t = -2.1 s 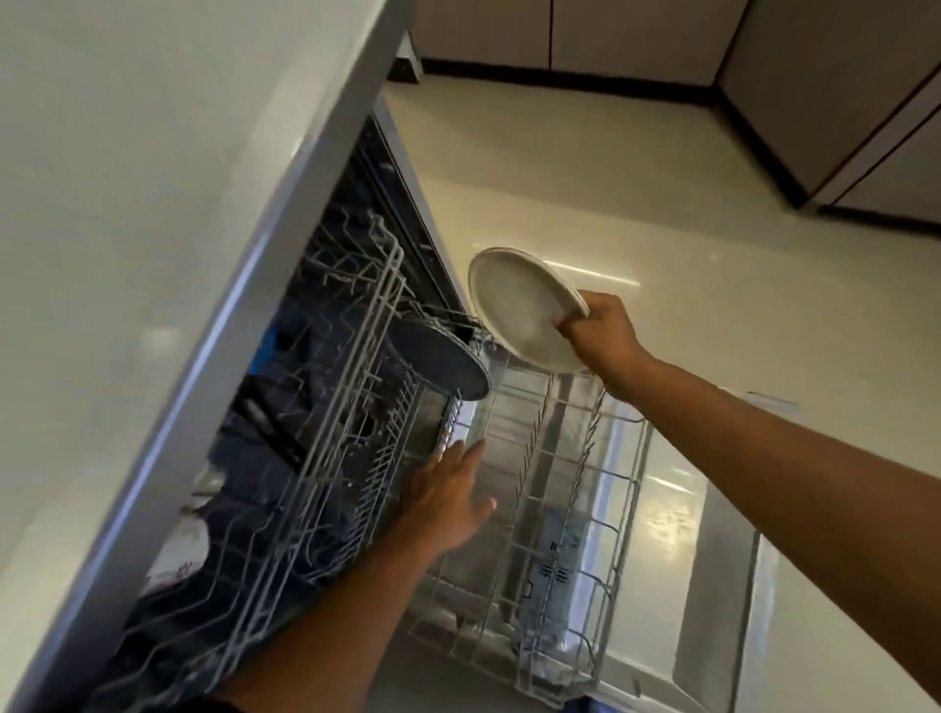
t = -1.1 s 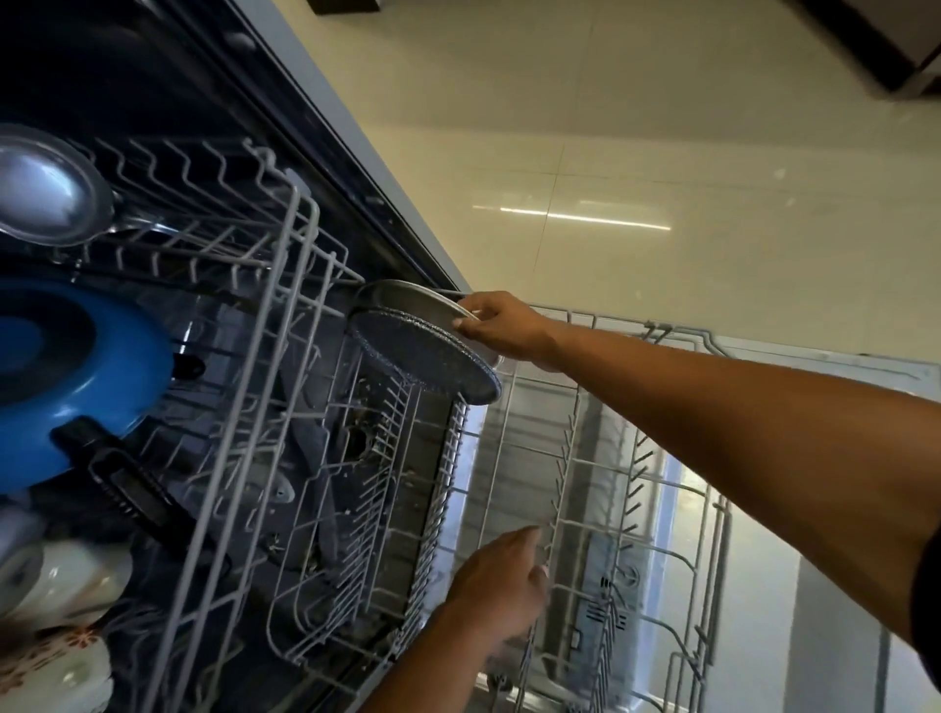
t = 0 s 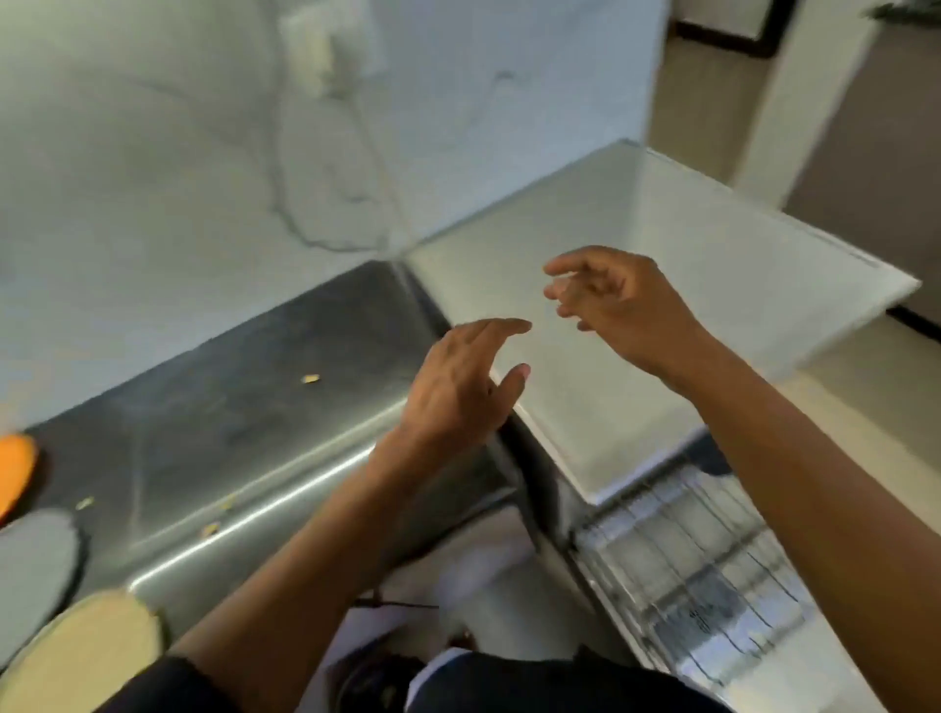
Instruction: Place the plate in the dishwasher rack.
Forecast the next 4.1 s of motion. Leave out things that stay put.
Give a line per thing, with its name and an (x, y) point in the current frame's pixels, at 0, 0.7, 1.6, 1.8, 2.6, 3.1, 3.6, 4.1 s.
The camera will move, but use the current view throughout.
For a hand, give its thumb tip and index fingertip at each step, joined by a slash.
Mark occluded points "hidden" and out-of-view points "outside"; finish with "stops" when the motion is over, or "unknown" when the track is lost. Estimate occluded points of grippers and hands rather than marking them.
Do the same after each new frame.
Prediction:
orange plastic plate: (12, 470) outside (27, 348) (144, 277) outside (781, 457) (708, 415) (686, 424)
left hand: (523, 366)/(524, 323) (48, 483)/(24, 478) (118, 363)/(108, 361) (239, 320)/(235, 321) outside (734, 515)/(717, 467) (695, 512)/(675, 468) (688, 518)/(667, 482)
right hand: (555, 282)/(545, 273) (107, 387)/(108, 363) (182, 324)/(203, 326) (289, 243)/(309, 277) outside (800, 468)/(797, 458) (724, 442)/(726, 417) (711, 453)/(711, 435)

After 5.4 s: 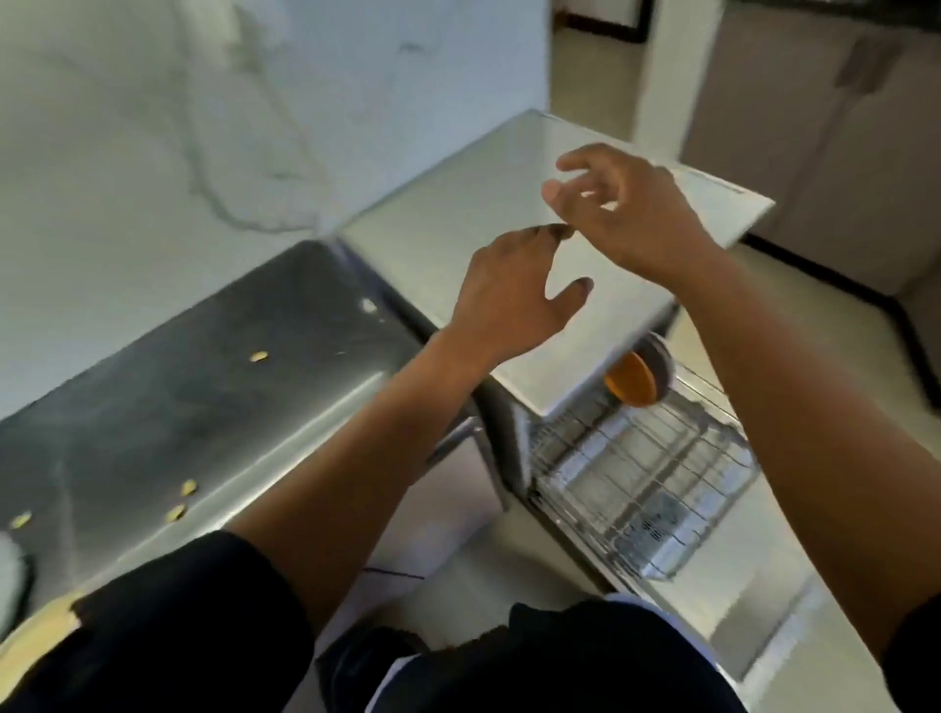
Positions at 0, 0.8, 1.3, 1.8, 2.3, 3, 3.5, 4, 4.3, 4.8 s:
beige speckled plate: (32, 639) outside outside outside outside (326, 399) (772, 336) (708, 404) (647, 393) (619, 368)
left hand: (591, 277)/(571, 228) (19, 645)/(42, 597) (49, 572)/(67, 572) (101, 619)/(103, 598) (78, 608)/(95, 594) (264, 297)/(268, 276) (744, 245)/(755, 217) (679, 432)/(663, 412) (644, 458)/(617, 430) (609, 470)/(589, 435)
right hand: (549, 176)/(558, 163) (74, 590)/(91, 558) (122, 526)/(128, 504) (144, 601)/(168, 599) (136, 592)/(156, 572) (317, 371)/(335, 371) (811, 309)/(818, 321) (736, 397)/(722, 388) (678, 393)/(668, 387) (644, 380)/(641, 361)

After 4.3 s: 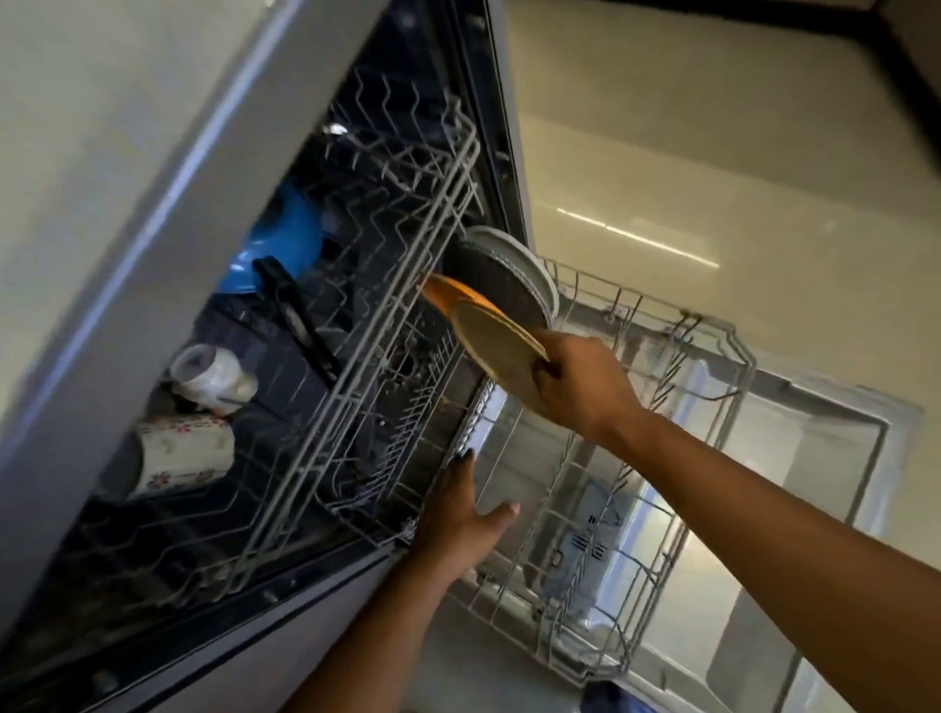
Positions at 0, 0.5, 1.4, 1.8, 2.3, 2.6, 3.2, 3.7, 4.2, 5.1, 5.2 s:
beige speckled plate: (504, 357) (459, 311) (473, 333) (477, 343) stops
left hand: (520, 499)/(471, 444) (489, 502)/(448, 443) (522, 436)/(491, 394) (843, 537)/(742, 380) unknown
right hand: (542, 363)/(523, 352) (488, 338)/(474, 301) (514, 361)/(519, 326) unknown

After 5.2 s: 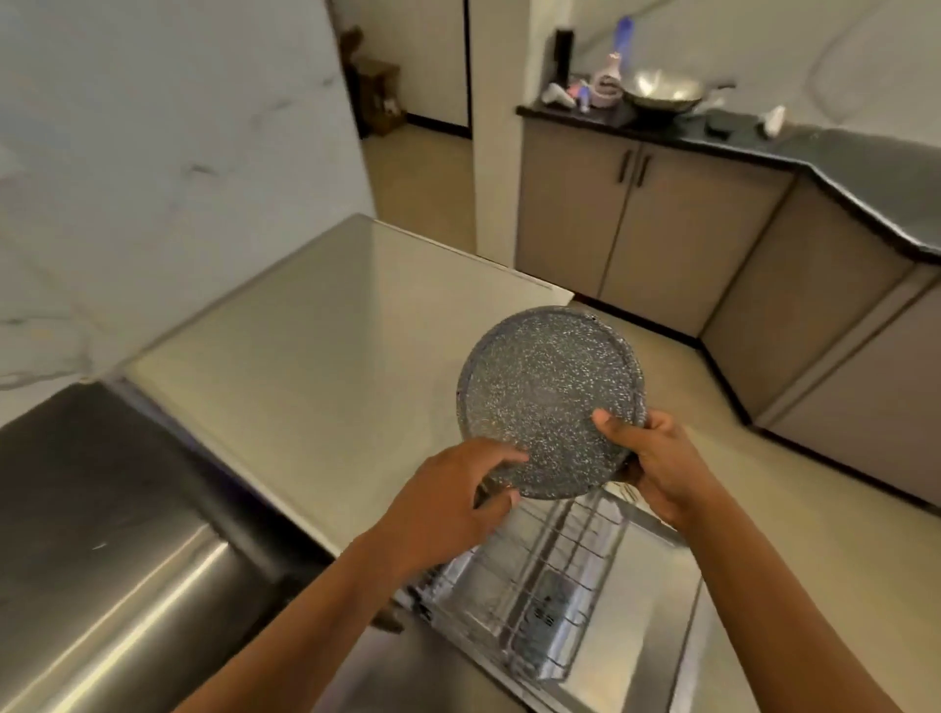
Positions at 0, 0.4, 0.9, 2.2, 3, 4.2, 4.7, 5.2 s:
gray speckled plate: (551, 401) (587, 459) (499, 469) (476, 454) (488, 452) (482, 464) (486, 472) (486, 472)
left hand: (519, 487)/(528, 451) (549, 503)/(552, 481) (498, 519)/(478, 507) (490, 542)/(466, 531) (488, 546)/(469, 527) (492, 520)/(473, 506) (562, 503)/(538, 467) (448, 510)/(433, 422)
right hand: (596, 416)/(589, 411) (621, 458)/(619, 462) (527, 483)/(523, 471) (500, 470)/(498, 466) (511, 441)/(501, 420) (503, 465)/(501, 442) (537, 466)/(553, 448) (404, 385)/(433, 347)

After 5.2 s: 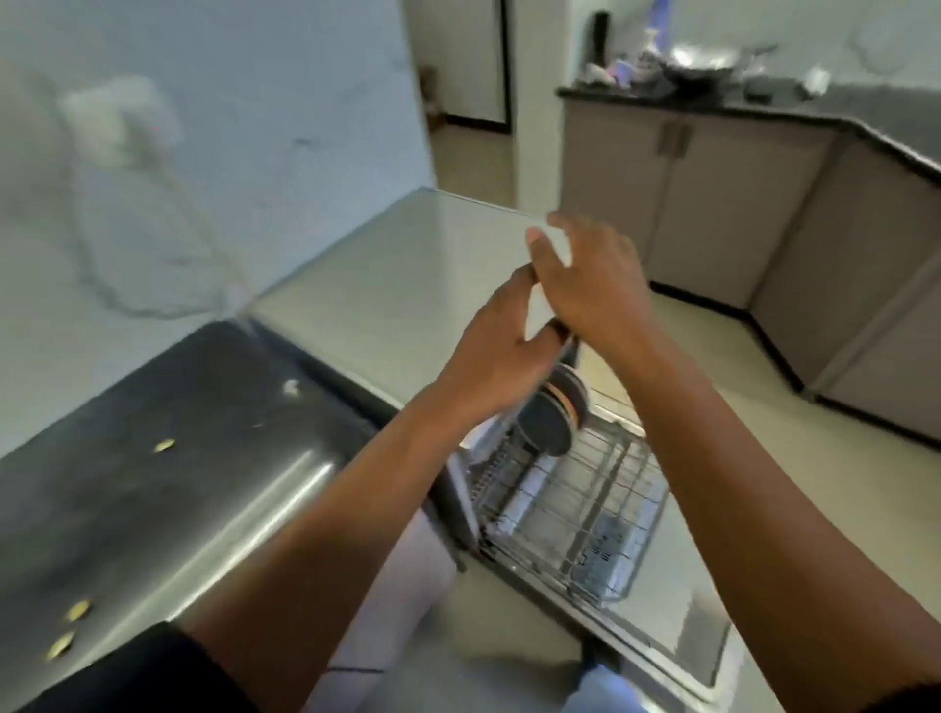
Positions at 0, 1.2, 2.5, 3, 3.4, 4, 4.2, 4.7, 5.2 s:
green leaf-shaped plate: hidden outside (41, 393) (594, 324) (625, 438) (518, 443) (511, 443) (509, 434) (512, 465)
left hand: (568, 315)/(551, 263) outside (69, 479)/(105, 470) (505, 351)/(485, 325) (577, 431)/(581, 418) (533, 474)/(513, 464) (530, 475)/(513, 462) (523, 470)/(505, 458) (515, 458)/(493, 449)
right hand: (533, 231)/(545, 219) outside (130, 395)/(134, 405) (631, 344)/(639, 351) (651, 434)/(652, 437) (553, 453)/(543, 435) (544, 457)/(536, 433) (536, 454)/(532, 431) (538, 455)/(539, 459)

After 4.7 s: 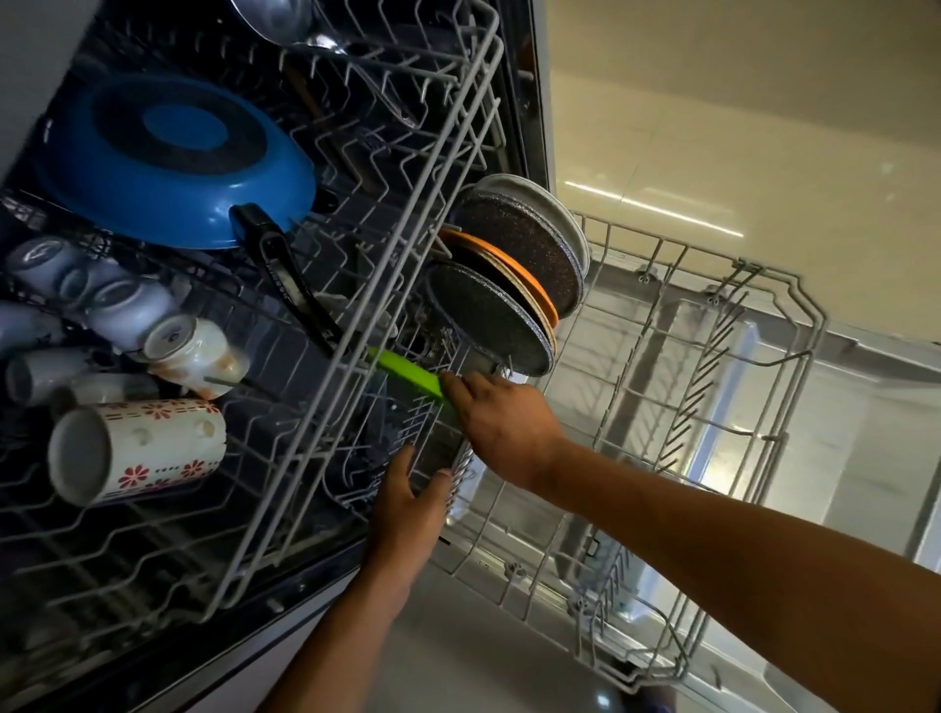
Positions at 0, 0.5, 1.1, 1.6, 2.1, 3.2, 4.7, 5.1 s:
green leaf-shaped plate: (412, 373) (438, 423) (467, 400) (474, 396) (464, 391) hidden hidden hidden
left hand: (441, 467)/(408, 434) (416, 449)/(374, 428) (453, 432)/(416, 407) (458, 435)/(424, 408) (455, 443)/(414, 413) unknown
right hand: (467, 419)/(450, 373) (484, 398)/(486, 405) (516, 422)/(509, 427) (545, 420)/(540, 412) (532, 408)/(542, 412) unknown

